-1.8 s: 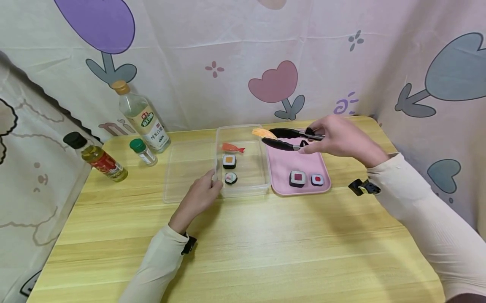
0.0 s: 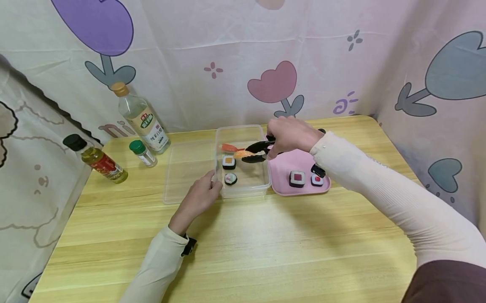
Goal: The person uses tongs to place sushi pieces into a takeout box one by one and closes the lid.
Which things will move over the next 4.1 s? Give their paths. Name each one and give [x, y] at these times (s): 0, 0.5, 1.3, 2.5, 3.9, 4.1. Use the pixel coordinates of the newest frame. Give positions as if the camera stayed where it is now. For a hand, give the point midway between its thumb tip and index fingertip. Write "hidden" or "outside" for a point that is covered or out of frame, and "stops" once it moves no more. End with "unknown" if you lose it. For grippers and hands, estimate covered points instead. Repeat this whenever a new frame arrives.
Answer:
black and steel tongs: [273, 146] [274, 147] [273, 147] [325, 161] [333, 180] [334, 180]
right hand: [268, 155] [268, 154] [268, 153] [320, 165] [328, 184] [329, 182]

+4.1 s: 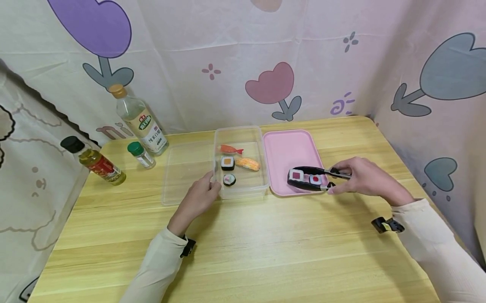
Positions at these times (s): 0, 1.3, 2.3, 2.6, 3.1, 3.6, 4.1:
black and steel tongs: [331, 179] [290, 132] [270, 135] [267, 135] [267, 136] [273, 133] [305, 140]
large square maki with dark red center: [295, 177] [256, 133] [246, 144] [246, 145] [251, 151] stops
right hand: [326, 182] [286, 131] [266, 139] [262, 140] [260, 139] [269, 136] [301, 142]

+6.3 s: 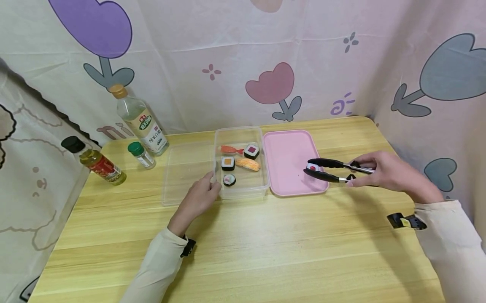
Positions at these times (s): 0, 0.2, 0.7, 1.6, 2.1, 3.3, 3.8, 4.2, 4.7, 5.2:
black and steel tongs: [349, 173] [345, 164] [321, 145] [274, 154] [269, 158] [291, 146] [326, 145] [338, 154] [342, 160] [342, 160]
small square maki with red center: [313, 168] [309, 161] [285, 145] [244, 164] [243, 170] [245, 178] stops
right hand: [347, 177] [342, 168] [320, 147] [273, 158] [266, 165] [286, 151] [319, 148] [333, 153] [339, 155] [341, 156]

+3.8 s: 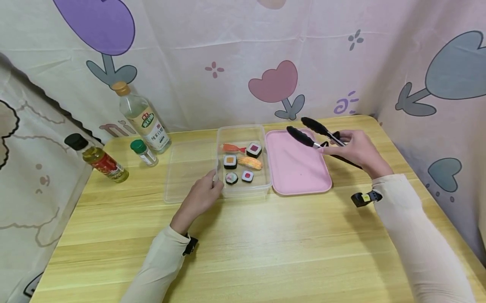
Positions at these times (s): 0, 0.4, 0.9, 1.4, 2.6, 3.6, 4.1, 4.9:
black and steel tongs: [330, 144] [341, 153] [345, 159] stops
clear plastic lid: [191, 168] [191, 168] [191, 168] [191, 168] [191, 168] [191, 168] [188, 164] [213, 141]
left hand: [215, 181] [215, 180] [215, 181] [214, 176] [153, 183] [155, 181] [150, 170] [171, 154]
right hand: [322, 147] [336, 153] [343, 154] [344, 155] [316, 156] [269, 175] [264, 176] [242, 141]

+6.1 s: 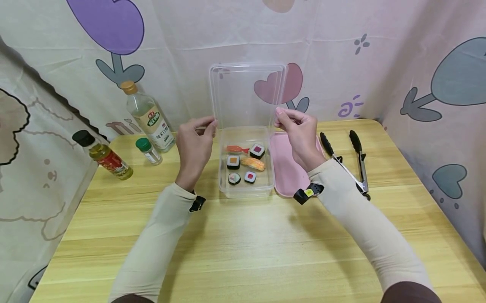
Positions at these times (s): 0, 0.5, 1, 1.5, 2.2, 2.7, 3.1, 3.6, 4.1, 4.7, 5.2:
clear plastic lid: [248, 97] [247, 122] [247, 138] [246, 152] [246, 156] stops
left hand: [211, 119] [209, 124] [210, 134] [215, 148] [216, 153] [223, 150] [225, 151] [225, 134] [231, 132] stops
right hand: [272, 109] [271, 121] [272, 129] [267, 148] [263, 157] [255, 147] [253, 148] [250, 133] [245, 132] stops

